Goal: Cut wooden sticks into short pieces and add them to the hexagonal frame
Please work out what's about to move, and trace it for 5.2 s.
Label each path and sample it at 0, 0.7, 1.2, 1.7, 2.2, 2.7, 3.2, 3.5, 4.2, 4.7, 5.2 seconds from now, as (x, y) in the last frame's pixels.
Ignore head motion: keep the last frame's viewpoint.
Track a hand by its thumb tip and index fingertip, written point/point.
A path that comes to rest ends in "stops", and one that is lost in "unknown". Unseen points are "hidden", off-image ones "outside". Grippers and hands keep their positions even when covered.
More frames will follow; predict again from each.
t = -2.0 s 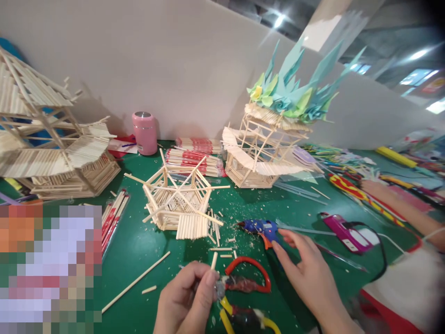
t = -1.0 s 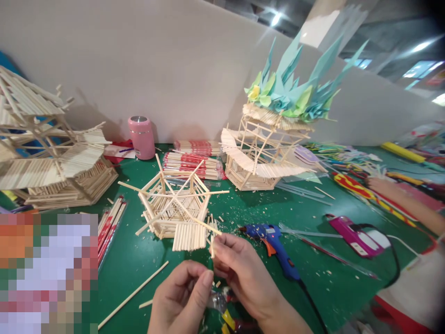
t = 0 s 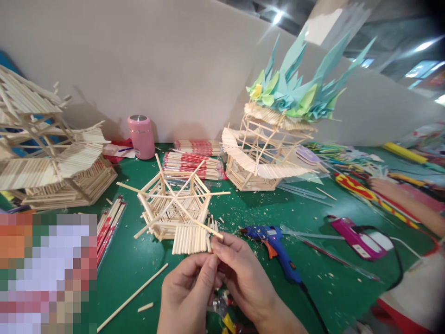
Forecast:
short wooden stick: (209, 243) (208, 242) (208, 242) (208, 242) (208, 237) (208, 235) stops
left hand: (217, 256)/(220, 266) (212, 253)/(216, 284) (210, 250)/(214, 280) (203, 267)/(210, 258) (201, 254)/(209, 246) (200, 253)/(205, 243) (200, 252)/(208, 245) (199, 253)/(205, 243) (199, 250)/(208, 241) stops
right hand: (211, 240)/(216, 256) (211, 243)/(215, 257) (212, 244)/(217, 256) (212, 241)/(217, 252) (213, 236)/(216, 249) (212, 238)/(211, 241) (210, 238)/(210, 241) (210, 236)/(210, 240) (211, 236)/(211, 241) (211, 237)/(213, 241) (209, 234)/(210, 238)

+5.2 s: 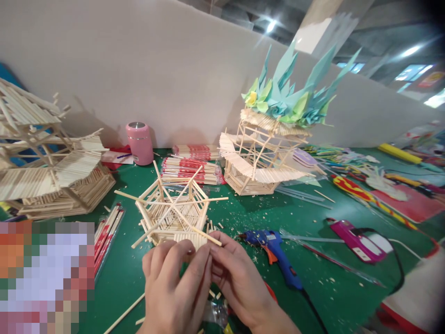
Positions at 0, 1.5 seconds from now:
red and yellow handled scissors: (220, 316) outside
left hand: (200, 259)/(207, 248) outside
right hand: (207, 242)/(208, 246) (221, 317)/(210, 282)

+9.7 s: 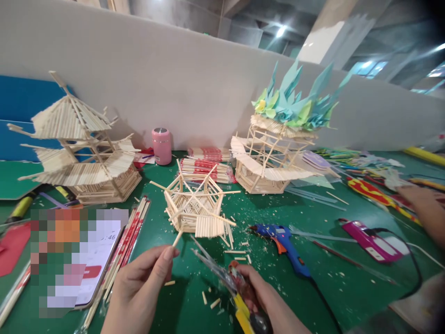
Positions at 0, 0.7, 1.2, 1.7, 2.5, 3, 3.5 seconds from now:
red and yellow handled scissors: (233, 288) (222, 287) (226, 305) (228, 307) (227, 298) stops
long wooden stick: (174, 246) (188, 257) (195, 280) (199, 283) (202, 270) stops
left hand: (172, 249)/(178, 255) (187, 263)/(195, 279) (191, 282)/(209, 287) (195, 288)/(207, 301) (198, 273)/(206, 290) (201, 274)/(208, 291) (203, 273)/(209, 295)
right hand: outside/(225, 270) outside/(221, 262) (227, 323)/(223, 298) (224, 311)/(223, 304) (219, 299)/(216, 291) (216, 298)/(217, 297) (219, 302)/(218, 293)

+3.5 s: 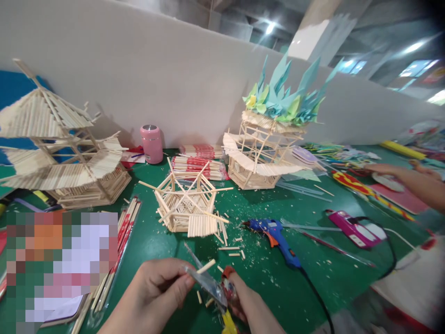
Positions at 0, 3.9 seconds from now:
long wooden stick: (195, 273) (138, 307)
left hand: (196, 274)/(203, 296) (201, 267)/(203, 276)
right hand: (213, 300)/(213, 291) (222, 310)/(228, 333)

